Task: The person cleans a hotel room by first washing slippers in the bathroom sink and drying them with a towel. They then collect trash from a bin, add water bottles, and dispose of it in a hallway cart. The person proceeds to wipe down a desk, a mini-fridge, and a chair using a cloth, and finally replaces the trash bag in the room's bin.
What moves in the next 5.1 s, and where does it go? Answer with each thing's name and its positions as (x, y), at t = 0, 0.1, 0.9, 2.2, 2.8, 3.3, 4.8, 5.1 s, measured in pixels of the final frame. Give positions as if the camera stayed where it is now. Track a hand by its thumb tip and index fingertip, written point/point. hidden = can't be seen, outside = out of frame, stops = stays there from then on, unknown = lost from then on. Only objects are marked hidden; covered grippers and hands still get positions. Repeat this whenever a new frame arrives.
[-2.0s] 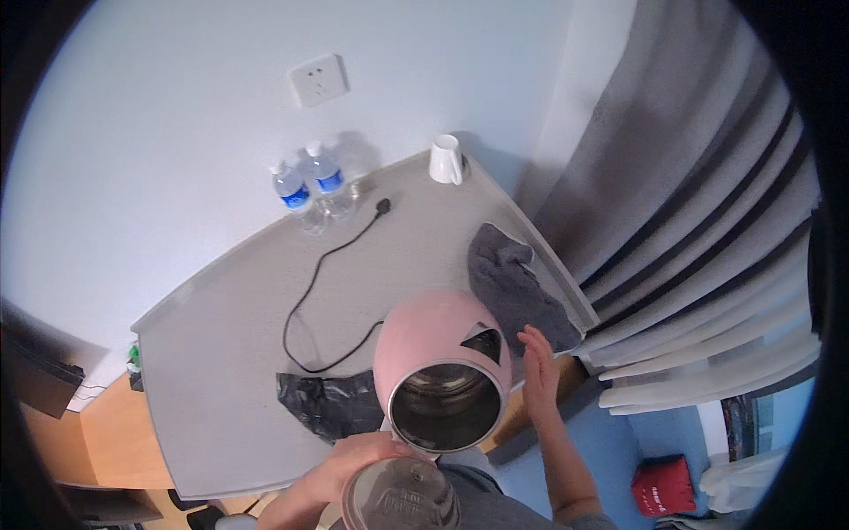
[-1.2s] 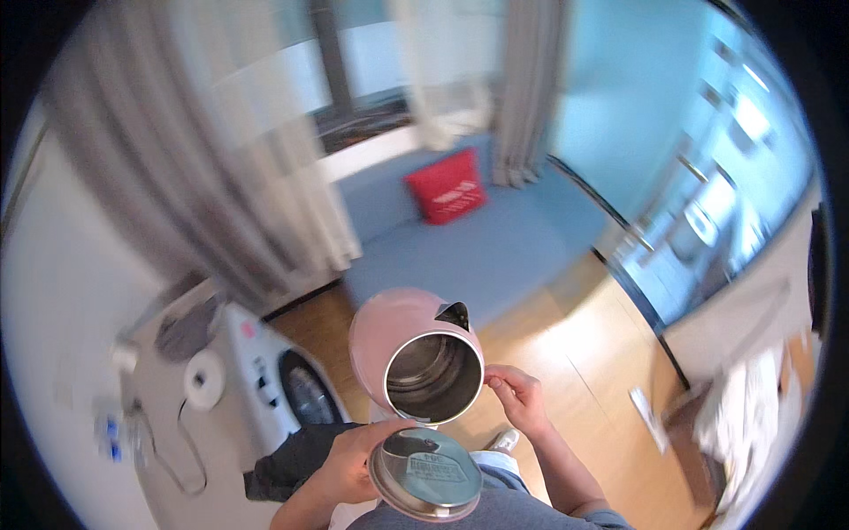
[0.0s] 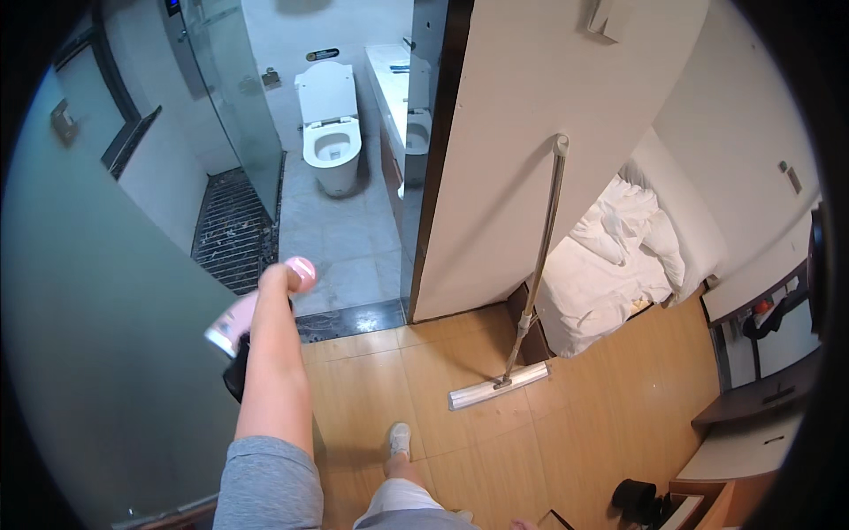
pink electric kettle: (249, 313) (245, 302) (356, 339) outside hidden hidden hidden hidden
black trash bag: (235, 375) (232, 362) (396, 350) hidden hidden hidden hidden hidden
left hand: (296, 299)/(295, 302) (293, 279)/(292, 279) (351, 374)/(332, 346) outside unknown
right hand: (514, 529)/(514, 522) (512, 529)/(514, 522) (526, 444)/(524, 441) outside unknown

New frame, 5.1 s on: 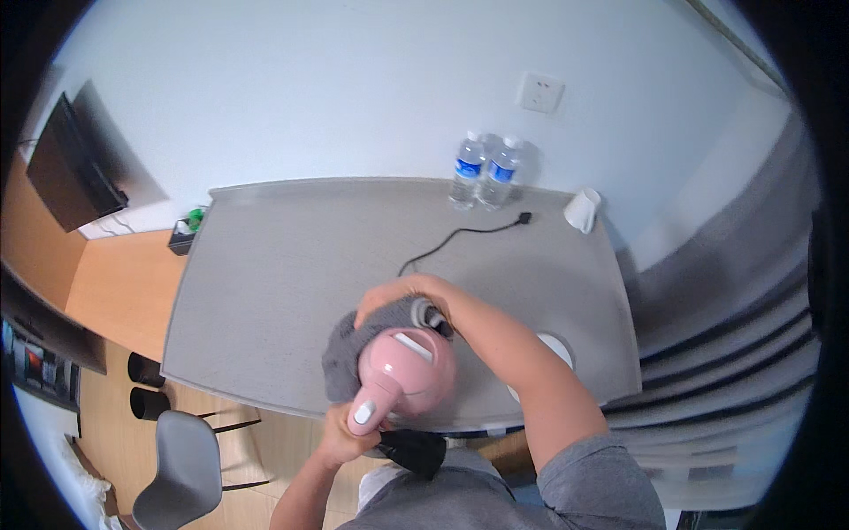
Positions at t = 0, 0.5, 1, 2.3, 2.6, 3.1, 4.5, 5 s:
pink electric kettle: (406, 371) (403, 344) (403, 344) (403, 344) (403, 344) (403, 344) (535, 309) (613, 249)
white kettle base with black cord: (554, 354) (554, 354) (523, 368) (515, 290) (508, 291) (528, 255) (538, 218) (538, 218)
gray cleaning cloth: (365, 339) (566, 310) (530, 343) (539, 238) (533, 254) (576, 317) (586, 336) (586, 336)
black trash bag: (414, 450) (420, 444) (461, 427) (478, 399) (475, 401) (486, 390) (447, 419) (471, 348)
left hand: (374, 431)/(379, 423) (423, 446)/(411, 424) (497, 367)/(480, 362) (469, 321)/(463, 301) (477, 336)/(456, 310) (516, 301)/(482, 272) (465, 367)/(465, 354) (452, 225)/(454, 250)
right hand: (362, 324)/(355, 329) (559, 337)/(561, 307) (530, 337)/(540, 317) (522, 232)/(531, 210) (519, 254)/(527, 231) (566, 323)/(575, 301) (588, 322)/(593, 307) (666, 245)/(666, 233)

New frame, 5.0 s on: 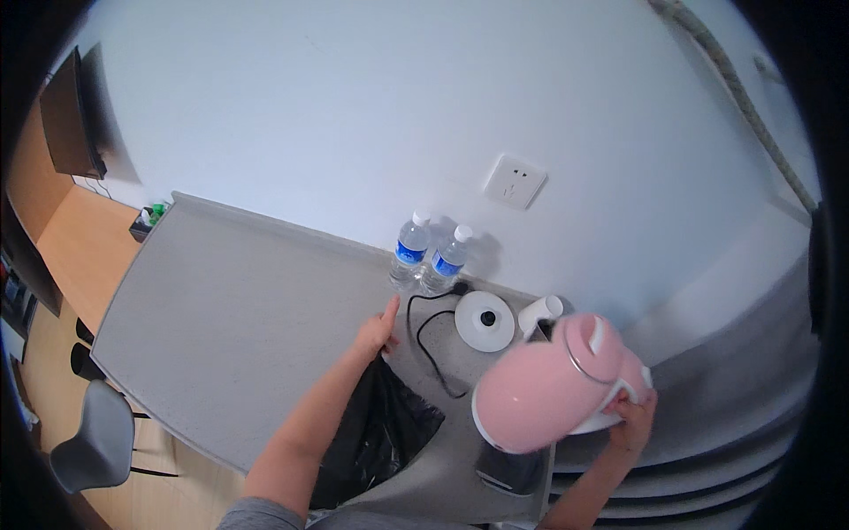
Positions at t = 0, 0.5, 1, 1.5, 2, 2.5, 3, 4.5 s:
pink electric kettle: (550, 388) (512, 304) (506, 299) stops
white kettle base with black cord: (486, 321) (469, 327) (479, 334) (469, 342) (471, 341) (467, 343) (468, 345) hidden
gray cleaning cloth: (509, 468) (509, 468) (509, 468) (509, 468) (509, 468) (509, 468) (509, 468) (125, 416)
black trash bag: (375, 431) (380, 449) (375, 460) (418, 386) (418, 386) (418, 386) (326, 388) (167, 524)
left hand: (392, 303)/(391, 326) (409, 336)/(418, 332) (444, 409)/(454, 387) (464, 388)/(471, 370) (467, 298)/(471, 267) (464, 289)/(471, 273) (246, 355)/(238, 347) (149, 505)/(151, 504)
right hand: (614, 402)/(621, 386) (536, 330)/(544, 325) (529, 354)/(554, 327) (584, 282)/(580, 266) (586, 372)/(583, 349) (482, 421)/(481, 399) (432, 354)/(448, 327) (215, 426)/(206, 399)

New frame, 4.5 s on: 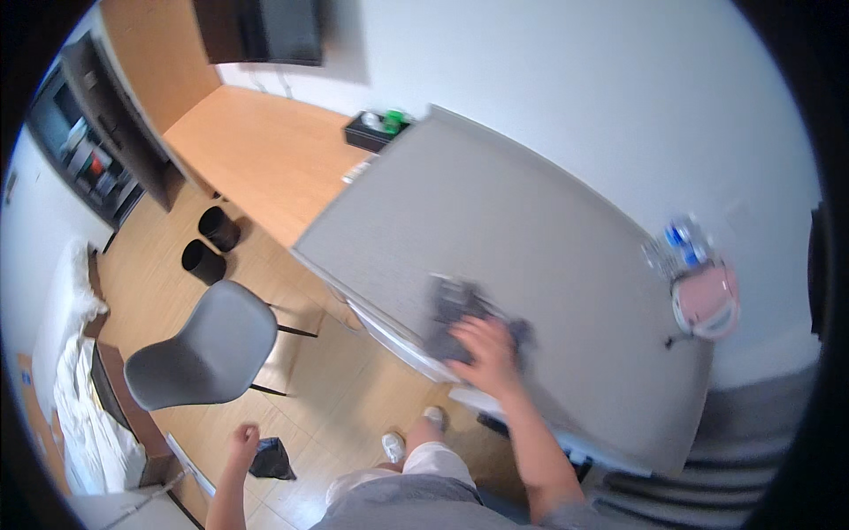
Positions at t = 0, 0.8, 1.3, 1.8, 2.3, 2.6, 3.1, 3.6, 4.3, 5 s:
gray cleaning cloth: (471, 329) (425, 195) (231, 389) (307, 374) (320, 332) (325, 332) (410, 369) (414, 375) (408, 320) (377, 434)
black trash bag: (271, 460) (227, 482) hidden hidden hidden (212, 262) (251, 280) (243, 438) (275, 455) (285, 478)
gray chair: (206, 351) (206, 351) (200, 362) (206, 363) (237, 302) (229, 249) (260, 233) stops
upper mini-fridge door: (395, 344) (395, 344) (395, 344) (395, 344) (395, 344) (395, 344) (395, 344) (395, 344) (395, 344) (414, 399)
left hand: (258, 435)/(258, 434) (149, 449)/(168, 462) (150, 414)/(153, 419) (149, 422)/(153, 423) (166, 283)/(172, 280) (206, 234)/(209, 235) (208, 300)/(214, 296) (232, 456)/(242, 454) (273, 477)/(274, 478) (256, 505)/(256, 499)
right hand: (456, 361)/(461, 328) (402, 204)/(404, 179) (226, 399)/(216, 385) (287, 367)/(304, 347) (309, 316)/(318, 317) (313, 320)/(328, 319) (381, 352)/(416, 340) (386, 369)/(408, 350) (403, 318)/(395, 308) (379, 417)/(381, 415)

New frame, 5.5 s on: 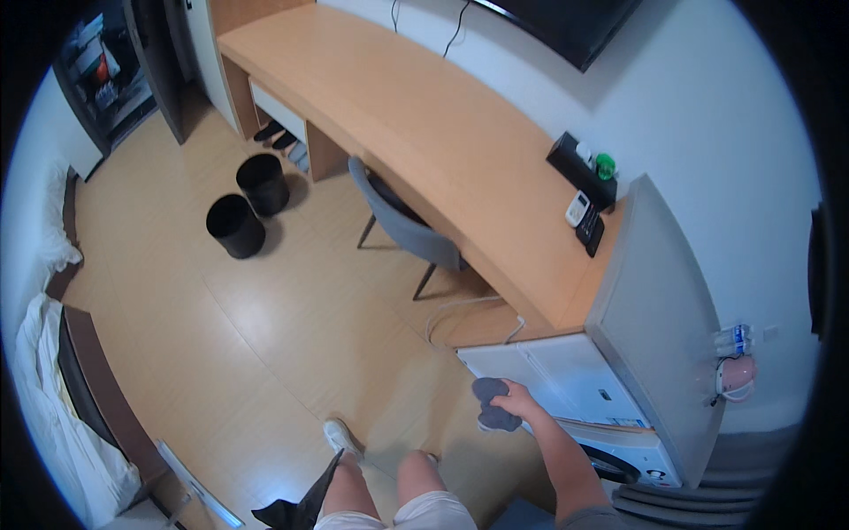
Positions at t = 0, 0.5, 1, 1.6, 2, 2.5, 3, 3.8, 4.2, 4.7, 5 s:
gray cleaning cloth: (495, 404) (500, 214) (379, 113) (306, 104) (519, 161) (290, 105) (377, 49) (287, 34) stops
black trash bag: (299, 505) (263, 417) (301, 221) (323, 232) (301, 268) (220, 251) (203, 276) (209, 142) (168, 210) (183, 170) (187, 196)
gray chair: (405, 223) (405, 223) (376, 238) (390, 225) (341, 155) stops
left hand: outside/(274, 529) (256, 363)/(259, 363) (345, 215)/(336, 211) (365, 226)/(349, 219) (240, 257)/(241, 259) (169, 243)/(174, 249) (168, 283)/(174, 290) (169, 160)/(169, 161) (126, 256)/(118, 256) (168, 185)/(165, 180) (204, 179)/(203, 175)
right hand: (496, 397)/(497, 378) (474, 216)/(509, 212) (396, 129)/(406, 140) (330, 134)/(323, 123) (510, 166)/(525, 168) (306, 121)/(297, 114) (369, 49)/(384, 47) (262, 89)/(265, 82) (194, 172)/(193, 172) (206, 157)/(219, 148) (215, 174)/(216, 179)

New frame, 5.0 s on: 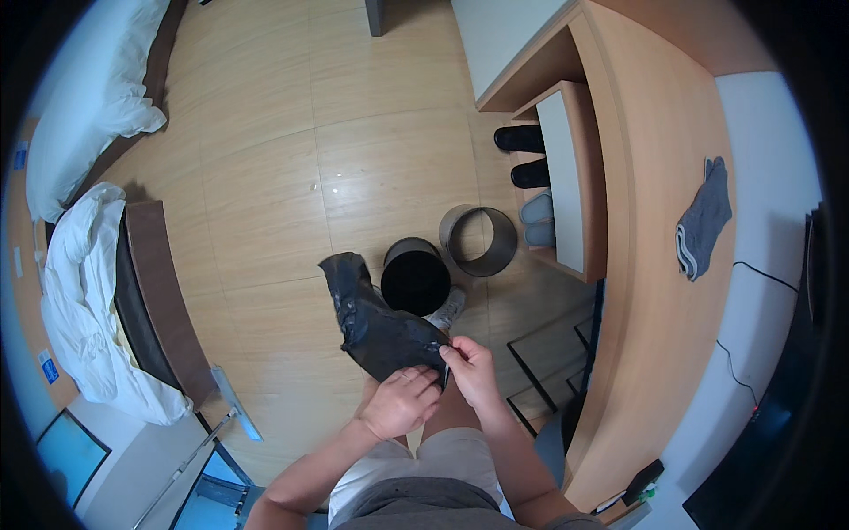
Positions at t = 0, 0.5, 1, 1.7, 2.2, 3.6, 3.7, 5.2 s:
gray cleaning cloth: (703, 220) (703, 220) (703, 220) hidden hidden hidden hidden (707, 259)
black trash bag: (382, 331) (407, 337) (382, 336) (388, 311) (402, 289) (388, 285) (388, 285) hidden
dark trash bin outer sleeve: (479, 240) (479, 240) (479, 240) (479, 240) (479, 240) (402, 262) (404, 257) hidden
left hand: (430, 399)/(431, 385) (423, 372)/(418, 367) (307, 295)/(315, 287) (337, 322)/(352, 307) (374, 269)/(398, 246) (337, 380)/(335, 360) (338, 378)/(336, 359) (643, 243)/(670, 224)
right hand: (443, 350)/(441, 351) (443, 371)/(444, 374) (480, 362)/(481, 359) (396, 294)/(405, 286) (425, 319)/(434, 300) (403, 319)/(421, 309) (400, 313)/(419, 306) (284, 446)/(289, 449)

